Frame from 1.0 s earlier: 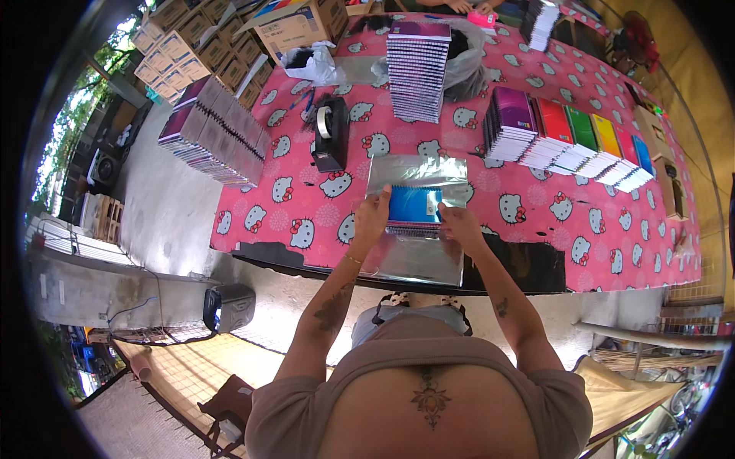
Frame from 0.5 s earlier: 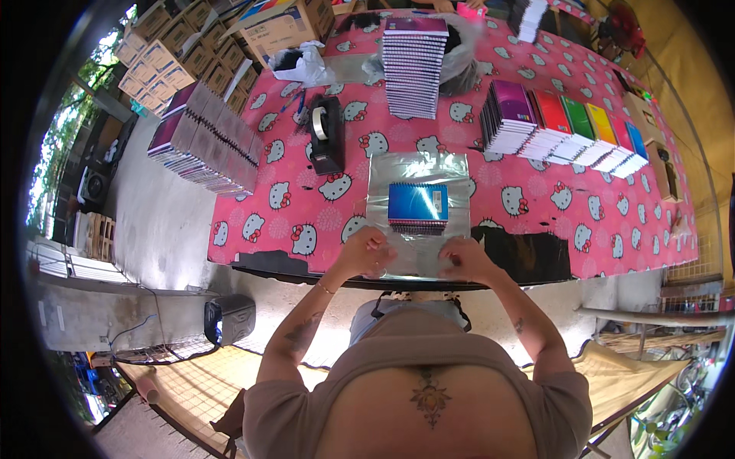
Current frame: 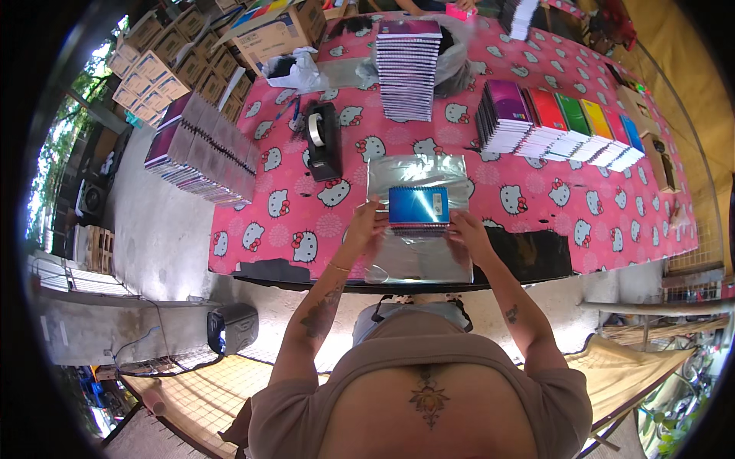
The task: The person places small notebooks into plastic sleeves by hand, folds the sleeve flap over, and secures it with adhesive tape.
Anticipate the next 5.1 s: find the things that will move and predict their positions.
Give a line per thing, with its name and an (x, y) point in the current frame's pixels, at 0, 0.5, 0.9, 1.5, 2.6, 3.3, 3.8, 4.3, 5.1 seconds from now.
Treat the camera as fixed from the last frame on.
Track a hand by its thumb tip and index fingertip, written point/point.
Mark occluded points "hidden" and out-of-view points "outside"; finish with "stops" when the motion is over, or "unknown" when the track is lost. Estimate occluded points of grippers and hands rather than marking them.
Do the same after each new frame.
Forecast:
clear plastic sleeve: (418, 226) (417, 223) (416, 223) (415, 200) (418, 195) (417, 198) (414, 210) stops
left hand: (376, 198)/(384, 207) (381, 264)/(382, 258) (379, 253)/(379, 250) (410, 169)/(406, 166) (416, 166)/(415, 155) (412, 173)/(416, 169) (413, 217)/(416, 208) (413, 215)/(418, 200) (314, 157)/(315, 160)
right hand: (454, 214)/(447, 214) (446, 264)/(442, 260) (447, 257)/(450, 248) (409, 244)/(409, 219) (418, 241)/(411, 217) (413, 240)/(409, 216) (412, 243)/(409, 230) (434, 203)/(423, 177) (431, 232)/(428, 210)

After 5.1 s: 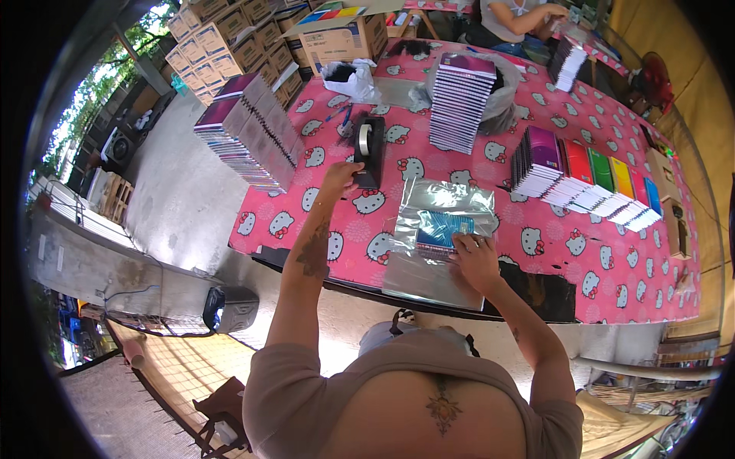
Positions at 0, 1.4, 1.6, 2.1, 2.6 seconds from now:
left hand: (360, 164)/(361, 167) (455, 253)/(454, 241) (420, 228)/(422, 218) (360, 169)/(358, 171) (357, 178)/(355, 177)
right hand: (453, 257)/(455, 237) (450, 218)/(447, 204) (482, 178)/(462, 199) (462, 242)/(464, 228) (440, 237)/(444, 219)

